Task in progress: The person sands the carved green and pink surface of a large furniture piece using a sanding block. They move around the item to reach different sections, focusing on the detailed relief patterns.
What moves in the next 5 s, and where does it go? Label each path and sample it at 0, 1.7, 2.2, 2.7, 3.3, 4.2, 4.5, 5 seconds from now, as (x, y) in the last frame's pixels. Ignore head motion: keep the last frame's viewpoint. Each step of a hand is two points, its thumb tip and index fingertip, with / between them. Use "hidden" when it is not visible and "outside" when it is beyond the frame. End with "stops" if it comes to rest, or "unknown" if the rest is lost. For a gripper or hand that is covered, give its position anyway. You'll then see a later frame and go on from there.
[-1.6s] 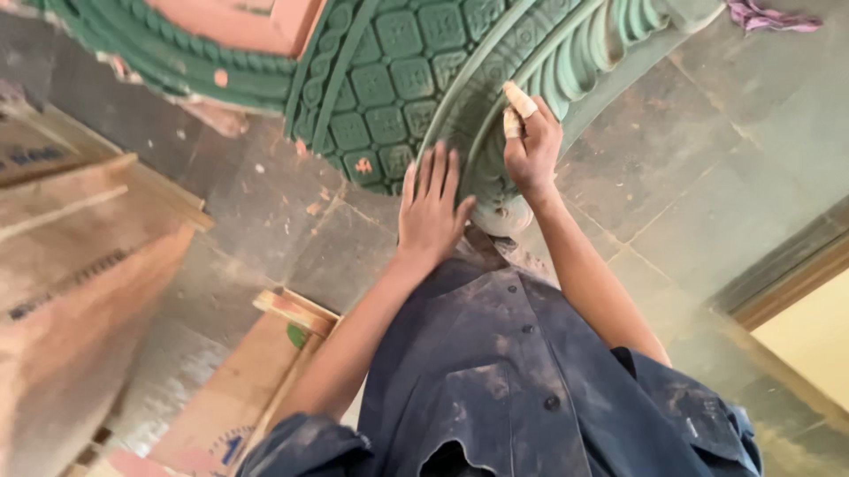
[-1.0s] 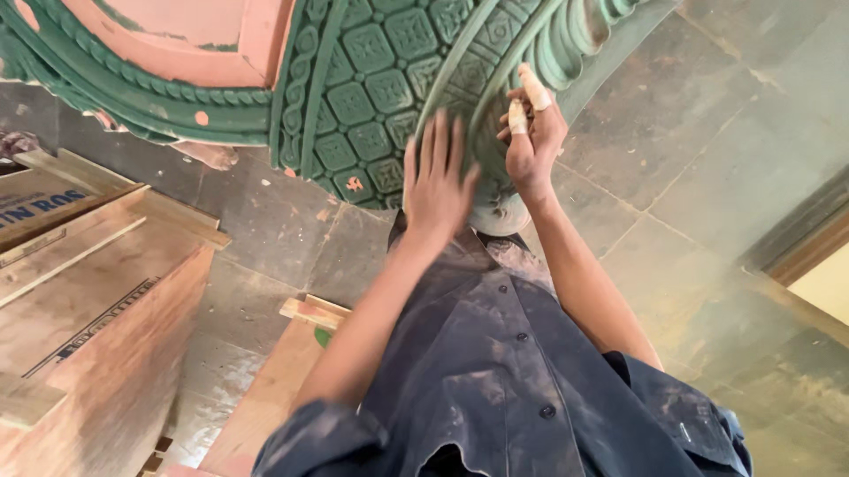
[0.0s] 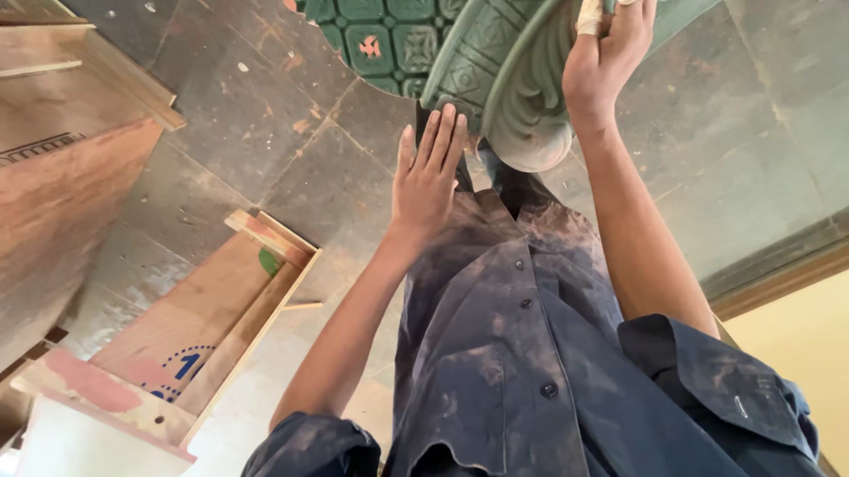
left hand: (448, 148)/(464, 90) (477, 162)/(471, 93) (521, 97)/(500, 26) (514, 95)/(505, 19) outside outside outside (483, 84)/(509, 24)
right hand: (598, 5)/outside (576, 11)/(583, 33) unknown

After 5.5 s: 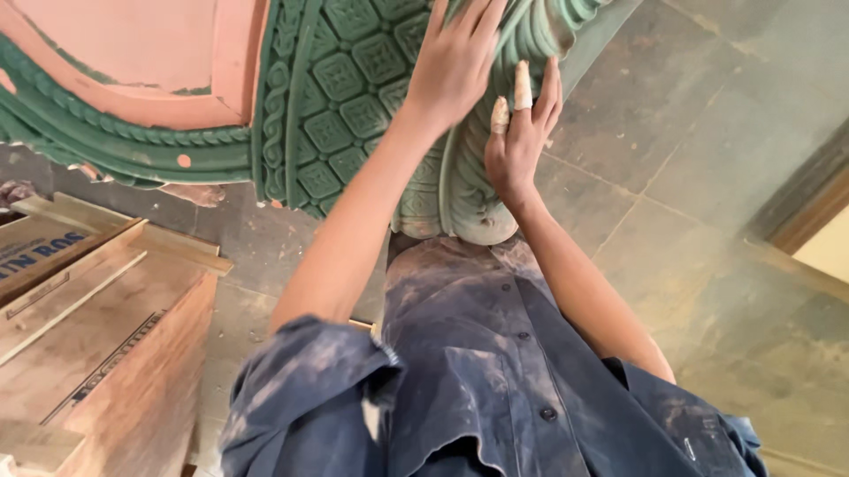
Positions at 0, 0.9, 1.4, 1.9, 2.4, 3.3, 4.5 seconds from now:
dark grey sandpaper piece: hidden (412, 241) (419, 204) hidden hidden hidden hidden
left hand: (493, 36)/outside (417, 268)/(409, 242) (441, 220)/(427, 188) (414, 222)/(406, 183) (481, 204)/(436, 161) outside (464, 169)/(429, 122)
right hand: (503, 100)/(523, 65) (516, 66)/(535, 29) (514, 55)/(528, 24) (508, 61)/(526, 28) (502, 74)/(528, 37) (523, 108)/(525, 74) (518, 83)/(518, 48)

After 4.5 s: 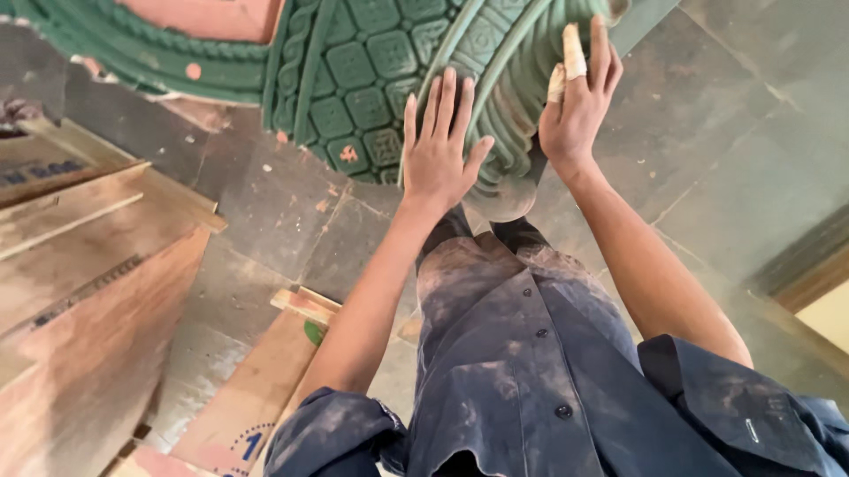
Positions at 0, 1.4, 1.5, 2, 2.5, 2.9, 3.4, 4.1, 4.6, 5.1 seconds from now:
dark grey sandpaper piece: hidden (494, 173) (491, 173) (486, 165) (467, 171) (466, 167) (488, 161) (486, 155) hidden hidden
left hand: (488, 147)/(462, 90) (507, 187)/(520, 189) (513, 182)/(530, 191) (519, 186)/(534, 197) (495, 183)/(511, 192) (489, 185)/(507, 189) (488, 193)/(481, 179) (503, 181)/(482, 178) (504, 187)/(482, 181) (505, 185)/(469, 156)
right hand: (561, 66)/(568, 27) (487, 177)/(478, 161) (481, 175)/(475, 150) (483, 167)/(465, 147) (467, 163)/(446, 134) (472, 162)/(452, 135) (511, 159)/(483, 128) (488, 144)/(464, 114) (477, 140)/(479, 138) (502, 112)/(484, 72)

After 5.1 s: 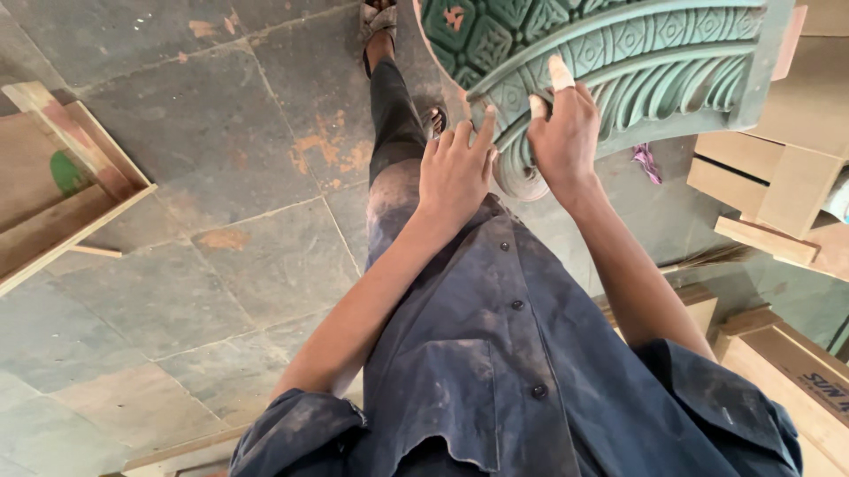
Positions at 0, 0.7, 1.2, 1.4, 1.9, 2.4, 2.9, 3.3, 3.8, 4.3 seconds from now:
dark grey sandpaper piece: hidden hidden hidden hidden hidden (525, 134) (556, 100) (547, 70) (539, 72) (547, 68)
left hand: (493, 154)/(491, 108) (489, 155)/(485, 112) (483, 158)/(479, 112) (485, 159)/(480, 114) (482, 157)/(478, 112) (519, 134)/(513, 128) (526, 143)/(530, 118) (518, 137)/(511, 114) (515, 127)/(505, 108) (517, 126)/(506, 107)
right hand: (534, 96)/(553, 55) (520, 89)/(527, 87) (539, 116)/(555, 80) (520, 77)/(534, 47) (528, 105)/(530, 95) (543, 130)/(569, 92) (554, 91)/(556, 92) (542, 76)/(549, 77) (538, 83)/(540, 85) (547, 78)/(550, 74)

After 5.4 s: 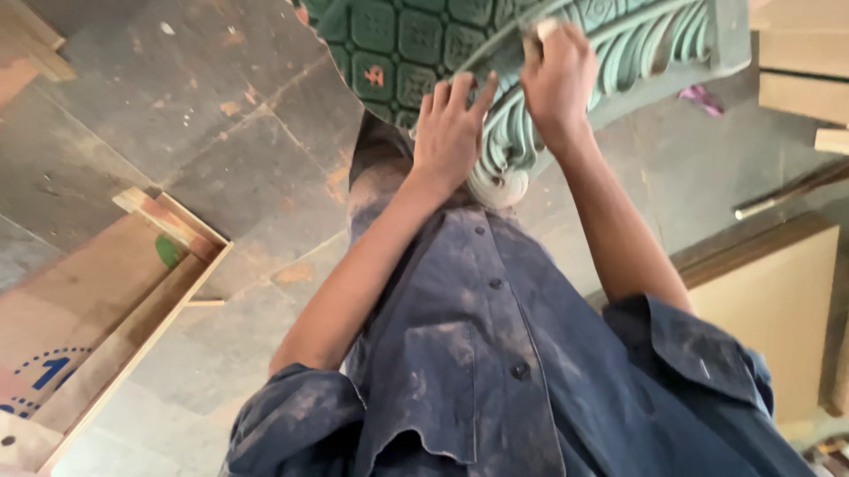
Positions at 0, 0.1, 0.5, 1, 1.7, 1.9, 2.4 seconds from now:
dark grey sandpaper piece: (520, 48) (522, 57) (534, 64) (542, 122) outside outside outside
left hand: (474, 120)/(495, 75) (475, 121)/(496, 76) (477, 120)/(498, 78) (519, 108)/(518, 109) (495, 40)/(500, 33) (492, 40)/(500, 29) (503, 41)/(510, 31)
right hand: (533, 46)/(538, 50) (528, 50)/(537, 60) (539, 60)/(545, 64) (529, 102)/(528, 94) (495, 110)/(538, 108) (487, 99)/(529, 102) (480, 88)/(524, 104)

